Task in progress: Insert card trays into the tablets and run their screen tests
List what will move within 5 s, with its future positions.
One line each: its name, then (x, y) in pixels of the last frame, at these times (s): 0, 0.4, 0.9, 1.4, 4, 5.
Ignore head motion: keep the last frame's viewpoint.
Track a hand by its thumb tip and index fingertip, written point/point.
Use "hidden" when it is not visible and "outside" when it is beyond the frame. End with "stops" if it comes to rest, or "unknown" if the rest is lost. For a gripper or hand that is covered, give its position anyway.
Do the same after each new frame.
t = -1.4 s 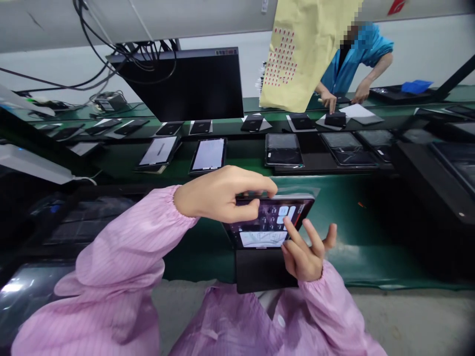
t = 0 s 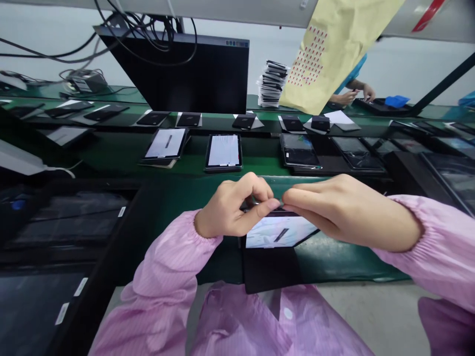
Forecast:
black tablet with flip cover: (276, 230) (284, 216) (304, 209) (316, 213) (269, 229) (217, 148)
black tablet with flip cover: (166, 143) (166, 143) (166, 143) (166, 143) (166, 143) (139, 159)
small card tray: (283, 206) hidden hidden hidden (292, 237) (234, 146)
left hand: (275, 204)/(264, 207) (271, 190)/(260, 194) (275, 181)/(266, 167) (275, 174)/(270, 167) (246, 217)/(243, 219) (152, 188)/(160, 187)
right hand: (294, 203)/(298, 215) (285, 192)/(290, 198) (286, 188)/(282, 192) (282, 188)/(279, 190) (294, 233)/(290, 239) (232, 136)/(234, 142)

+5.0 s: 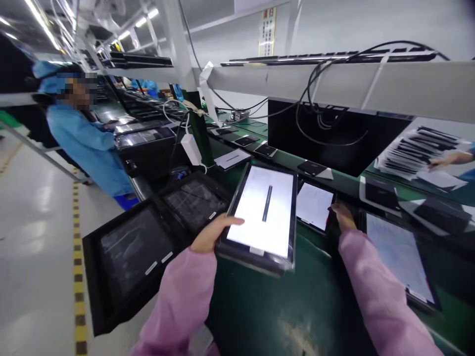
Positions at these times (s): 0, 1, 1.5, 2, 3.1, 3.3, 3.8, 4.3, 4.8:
black tablet with flip cover: (313, 206) (453, 312) stops
small card tray: (331, 209) outside hidden hidden hidden hidden hidden hidden hidden
left hand: (247, 222)/(250, 220) outside/(317, 310) outside/(334, 309) unknown
right hand: (334, 198)/(332, 204) outside unknown

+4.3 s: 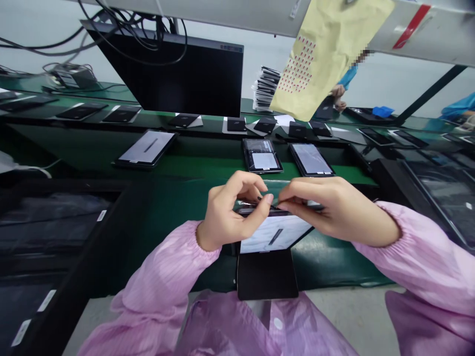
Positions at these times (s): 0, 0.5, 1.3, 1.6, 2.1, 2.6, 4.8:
black tablet with flip cover: (272, 231) (270, 230) (270, 231) (269, 232) (269, 231) (269, 231) (274, 156)
black tablet with flip cover: (146, 148) (146, 148) (146, 148) (146, 148) (146, 148) (146, 148) (205, 152)
small card tray: (275, 206) hidden hidden hidden hidden hidden (216, 149)
left hand: (271, 198)/(267, 194) (268, 196)/(263, 208) stops
right hand: (282, 206)/(283, 211) (282, 202)/(290, 213) (284, 199)/(287, 207) (280, 202)/(287, 212) (282, 199)/(286, 208) (281, 199)/(287, 210) (217, 145)/(219, 146)

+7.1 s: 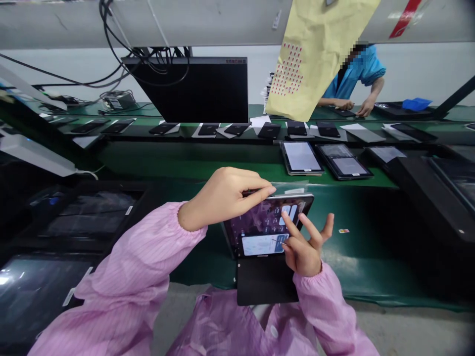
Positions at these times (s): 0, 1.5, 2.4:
black tablet with flip cover: (267, 227) (272, 238) (268, 234)
left hand: (272, 191)/(271, 196) (244, 207)/(248, 214) (252, 202)/(253, 207)
right hand: (284, 243)/(287, 250) (274, 210)/(265, 221) (261, 198)/(262, 206)

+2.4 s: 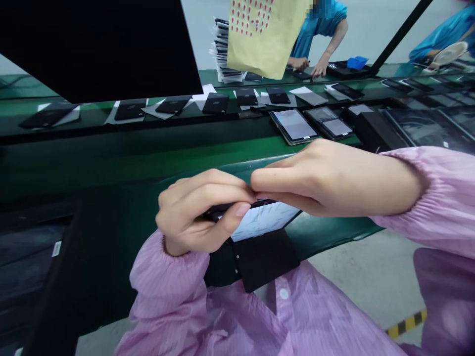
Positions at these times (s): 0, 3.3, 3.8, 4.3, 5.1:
black tablet with flip cover: (261, 219) (268, 138) stops
black tablet with flip cover: hidden outside outside (235, 217) (254, 222)
small card tray: hidden (239, 184) (232, 177) (281, 192) (280, 206)
left hand: (252, 199)/(253, 205) (16, 116)/(12, 110) (47, 79)/(38, 76) (255, 243)/(258, 237) (208, 209)/(203, 189)
right hand: (260, 188)/(261, 197) (241, 180)/(242, 184) (236, 172)/(236, 178) (285, 192)/(281, 196) (286, 203)/(285, 210)

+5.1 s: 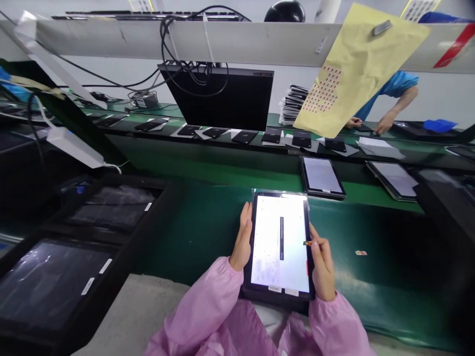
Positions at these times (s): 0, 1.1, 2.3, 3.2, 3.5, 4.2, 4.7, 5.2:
black tablet with flip cover: (280, 244) (290, 232) (276, 234) (280, 226) (280, 226) (281, 227) (286, 224) (288, 222)
small card tray: (307, 243) (343, 214) (285, 207) (282, 198) (282, 198) (282, 196) (289, 225) (296, 250)
left hand: (246, 218)/(246, 202) (307, 206)/(303, 207) (278, 200)/(277, 206) (276, 191)/(277, 196) (276, 191)/(276, 196) (275, 190)/(276, 194) (273, 184)/(279, 188) (271, 179)/(276, 183)
right hand: (314, 243)/(310, 250) (353, 222)/(351, 217) (297, 208)/(297, 223) (286, 200)/(289, 209) (286, 199)/(290, 209) (286, 201)/(288, 204) (343, 250)/(335, 255) (300, 254)/(296, 264)

